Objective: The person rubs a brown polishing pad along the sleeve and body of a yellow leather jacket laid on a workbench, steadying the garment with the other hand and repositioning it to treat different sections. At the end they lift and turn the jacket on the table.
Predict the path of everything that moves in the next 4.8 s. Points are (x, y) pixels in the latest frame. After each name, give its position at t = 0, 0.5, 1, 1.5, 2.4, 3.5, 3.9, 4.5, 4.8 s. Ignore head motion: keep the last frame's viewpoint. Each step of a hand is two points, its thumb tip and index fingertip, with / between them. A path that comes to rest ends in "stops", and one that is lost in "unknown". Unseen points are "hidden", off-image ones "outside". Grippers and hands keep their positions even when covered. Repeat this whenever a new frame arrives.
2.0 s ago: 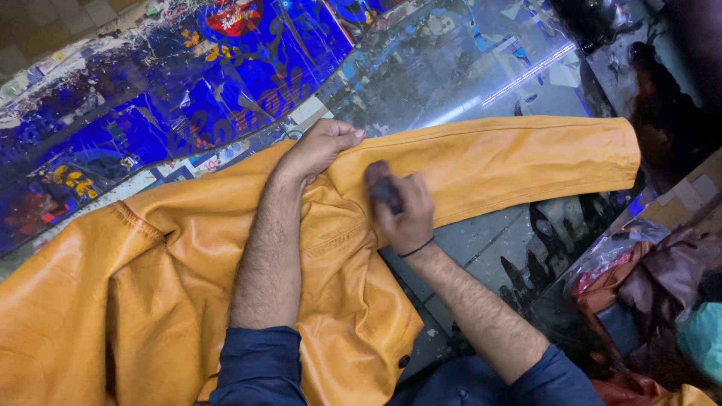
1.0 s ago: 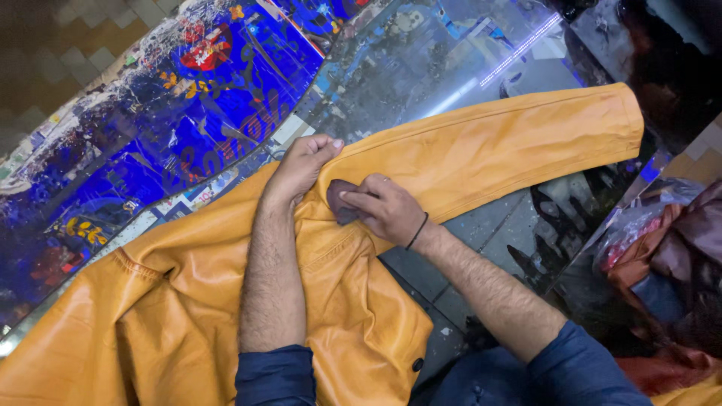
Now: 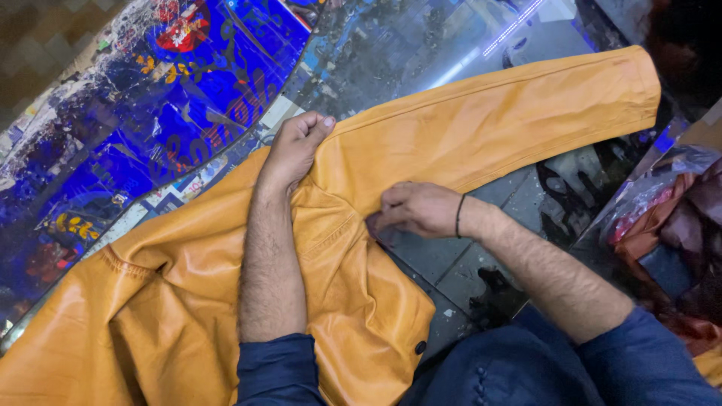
yellow leather jacket: (310, 237) (309, 241) (311, 235) (305, 228) (274, 284) (279, 277) (287, 270) (294, 262) (291, 262)
brown polishing pad: (379, 228) (406, 194) (430, 130) (598, 101) (489, 97) (378, 143) (342, 163) (331, 138) (339, 155)
left hand: (332, 121)/(333, 135) (332, 120)/(333, 135) (329, 123)/(332, 135) (320, 122)/(324, 133) (242, 199)/(216, 173) (283, 178)/(276, 160) (302, 169)/(296, 161) (303, 171)/(281, 128) (300, 172)/(280, 129)
right hand: (398, 224)/(378, 222) (426, 202)/(401, 193) (422, 156)/(414, 122) (580, 110)/(597, 92) (485, 91)/(485, 74) (374, 143)/(371, 127) (359, 167)/(345, 145) (335, 163)/(317, 140) (355, 160)/(345, 137)

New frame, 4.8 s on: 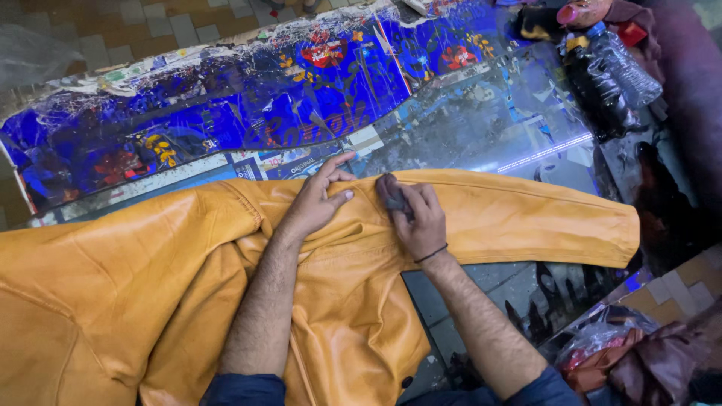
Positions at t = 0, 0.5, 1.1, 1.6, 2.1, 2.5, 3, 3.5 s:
yellow leather jacket: (310, 265) (317, 255) (293, 261) (285, 264) (279, 261) (258, 257) (305, 271) (355, 124)
brown polishing pad: (391, 194) (411, 206) (385, 204) (379, 234) (524, 236) (591, 239) (572, 211) (581, 130)
left hand: (353, 195)/(354, 156) (368, 186)/(374, 152) (363, 249)/(366, 239) (354, 258)/(361, 245) (338, 252)/(343, 241) (322, 204)/(319, 187) (297, 195)/(293, 163) outside
right hand: (401, 204)/(404, 182) (418, 214)/(424, 197) (400, 214)/(384, 200) (397, 232)/(383, 228) (521, 247)/(523, 230) (592, 235)/(604, 231) (572, 207)/(573, 198) (583, 131)/(591, 117)

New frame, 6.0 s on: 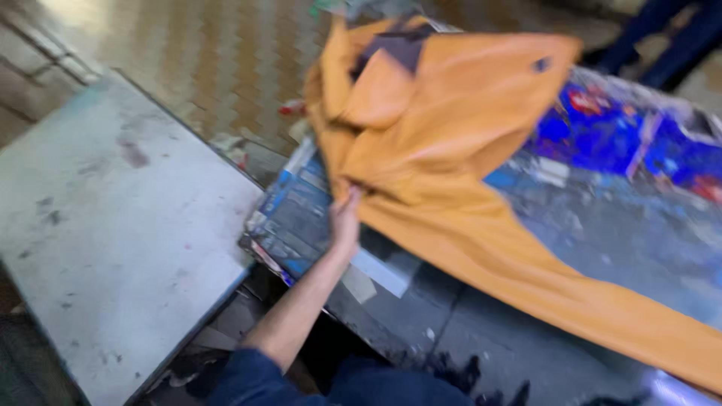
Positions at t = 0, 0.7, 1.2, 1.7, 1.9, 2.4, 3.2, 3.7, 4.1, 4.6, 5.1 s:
yellow leather jacket: (434, 169) (406, 244) (416, 234) (419, 228) (414, 226) (415, 235) (410, 238) (398, 226) (408, 230) (426, 249) (462, 300)
brown polishing pad: hidden outside outside (701, 392) outside outside outside (695, 399) outside outside outside
left hand: (359, 185)/(366, 185) (356, 257)/(366, 239) (404, 235)/(393, 199) (510, 338)/(525, 301) (485, 327)/(496, 283) (564, 335)/(564, 314) (593, 384)/(616, 366) (435, 298)/(446, 266) (458, 325)/(465, 290) outside outside
right hand: (710, 398)/outside outside outside outside outside outside outside (709, 402)/(721, 394) outside outside outside

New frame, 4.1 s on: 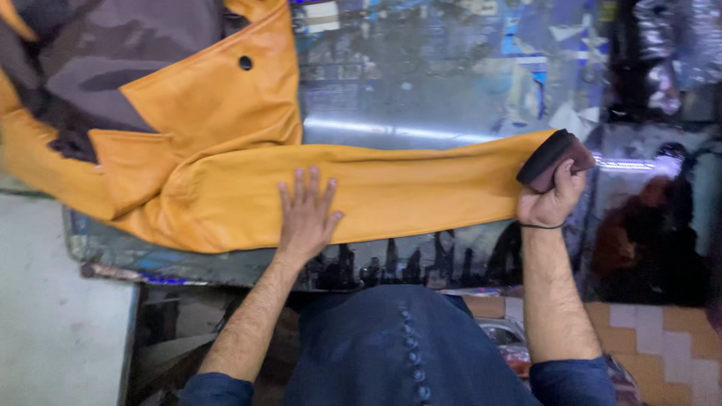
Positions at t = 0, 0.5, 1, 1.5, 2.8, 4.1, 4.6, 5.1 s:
yellow leather jacket: (226, 158) (261, 165) (322, 191) (319, 192) (265, 152) stops
brown polishing pad: (554, 161) (680, 252) outside (698, 153) (638, 238) (458, 214) (546, 161) (580, 190)
left hand: (340, 212)/(328, 179) (525, 218)/(544, 180) (542, 213)/(558, 175) (547, 209)/(565, 169) (464, 216)/(477, 187) (415, 229)/(415, 172) (419, 231)/(418, 174) (425, 234)/(424, 177)
right hand: (572, 163)/(574, 146) (696, 253)/(698, 242) (721, 178)/outside outside (640, 254)/(646, 238) (479, 218)/(481, 198) (535, 186)/(546, 163) (568, 212)/(578, 189)

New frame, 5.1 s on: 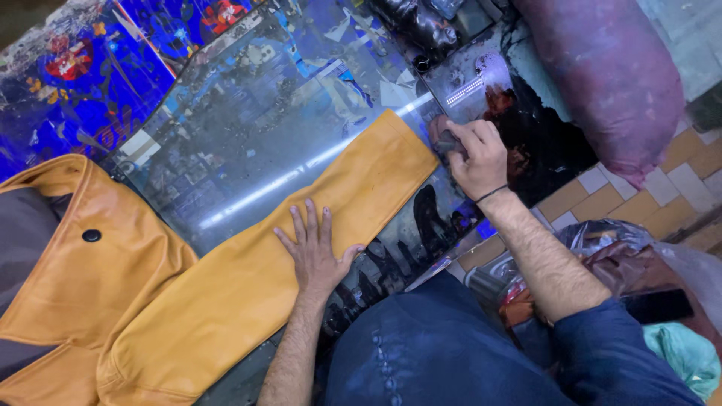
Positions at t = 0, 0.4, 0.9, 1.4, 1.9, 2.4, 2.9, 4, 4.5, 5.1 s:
yellow leather jacket: (164, 288) (164, 284) (163, 285) (156, 284) (155, 287) (163, 286) (175, 282) (155, 299) (140, 300) (141, 298)
brown polishing pad: (444, 134) (396, 119) (438, 164) (360, 225) (399, 138) (357, 238) (397, 155) (404, 202) (311, 278) (299, 261)
left hand: (363, 249)/(325, 207) (366, 246)/(327, 205) (366, 245)/(330, 203) (316, 193)/(303, 186) (306, 204)/(297, 198) (303, 204)/(297, 203) (295, 209)/(286, 205) (291, 219)/(285, 211) (301, 215)/(295, 210) (297, 210)/(293, 210)
right hand: (450, 156)/(441, 135) (424, 121)/(401, 115) (458, 157)/(432, 152) (386, 213)/(376, 194) (387, 171)/(376, 156) (377, 211)/(363, 209) (386, 176)/(372, 173) (393, 206)/(400, 195) (342, 259)/(332, 240) (336, 245)/(324, 236)

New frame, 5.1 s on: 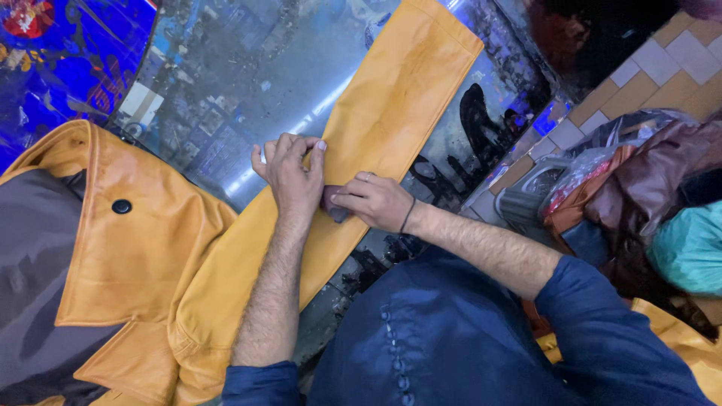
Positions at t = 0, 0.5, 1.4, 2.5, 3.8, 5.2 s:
yellow leather jacket: (186, 265) (194, 260) (208, 266) (199, 258) (266, 251) (202, 268)
brown polishing pad: (335, 202) (385, 186) (334, 208) (446, 12) (560, 6) (329, 252)
left hand: (322, 146)/(317, 148) (332, 148)/(327, 146) (310, 159)/(305, 161) (299, 181)/(289, 171) (346, 217)/(325, 197) (284, 181)/(276, 184)
right hand: (369, 178)/(356, 169) (403, 188)/(385, 186) (361, 177)/(344, 179) (476, 17)/outside (589, 9)/(569, 5) (354, 216)/(333, 208)

